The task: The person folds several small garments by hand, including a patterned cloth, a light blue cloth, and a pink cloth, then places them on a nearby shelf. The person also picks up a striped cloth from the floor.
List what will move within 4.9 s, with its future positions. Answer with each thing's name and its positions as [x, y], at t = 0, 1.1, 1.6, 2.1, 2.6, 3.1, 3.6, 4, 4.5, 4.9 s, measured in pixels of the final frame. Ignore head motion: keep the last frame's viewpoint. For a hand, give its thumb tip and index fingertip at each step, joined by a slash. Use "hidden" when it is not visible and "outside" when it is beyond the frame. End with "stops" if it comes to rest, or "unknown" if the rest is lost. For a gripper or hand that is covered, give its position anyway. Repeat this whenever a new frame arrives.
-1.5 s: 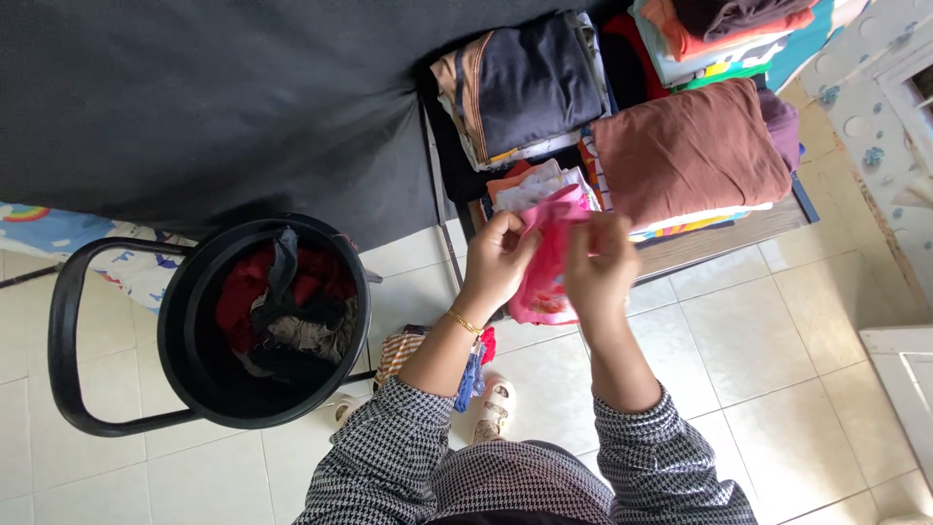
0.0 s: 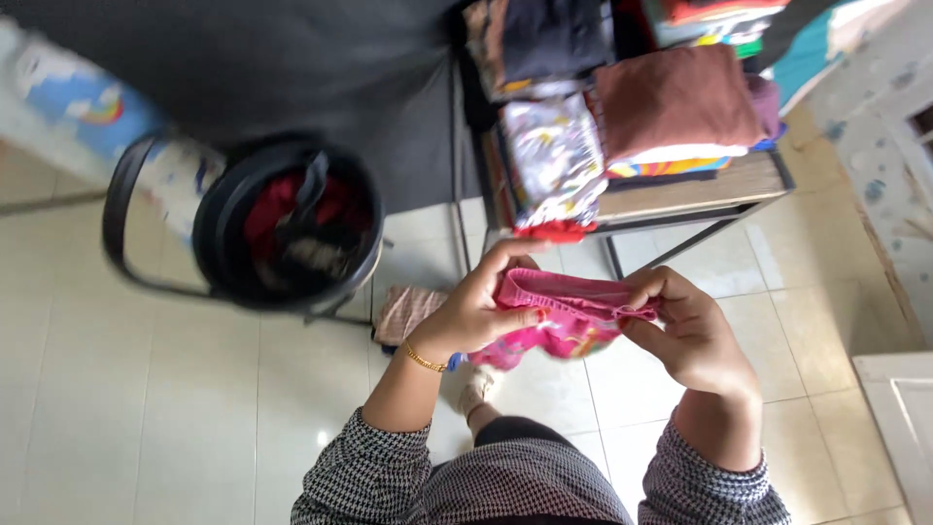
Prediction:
pink patterned garment: [558, 316] [610, 343] [745, 109] outside outside [723, 11] outside outside hidden hidden
left hand: [545, 316]/[551, 239] [509, 340]/[519, 333] [668, 82]/[697, 82] outside outside [735, 13]/outside [693, 82]/[662, 30] [533, 262]/[500, 244] [429, 444]/[401, 433] [397, 466]/[372, 450]
right hand: [621, 327]/[625, 307] [660, 308]/[650, 301] [799, 82]/[774, 74] outside outside [723, 17]/outside [696, 43]/[711, 2] [551, 200]/[539, 174] [421, 400]/[396, 377] [389, 398]/[366, 376]

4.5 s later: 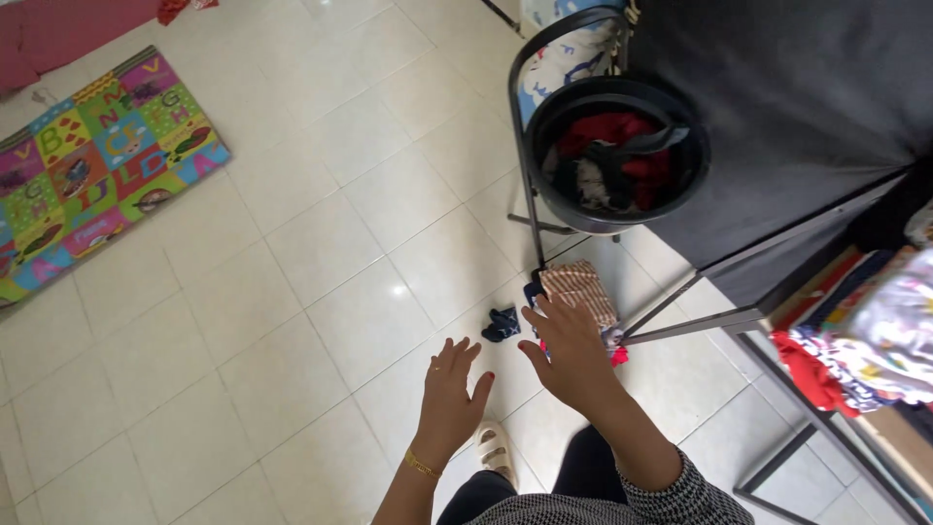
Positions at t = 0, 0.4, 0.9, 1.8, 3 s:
left hand: [490, 377]/[481, 347] [457, 360]/[454, 331] [462, 264]/[461, 241] [469, 169]/[484, 157] [461, 282]/[471, 281]
right hand: [523, 346]/[526, 312] [502, 319]/[506, 288] [519, 263]/[531, 243] [502, 230]/[520, 220] [429, 324]/[437, 329]

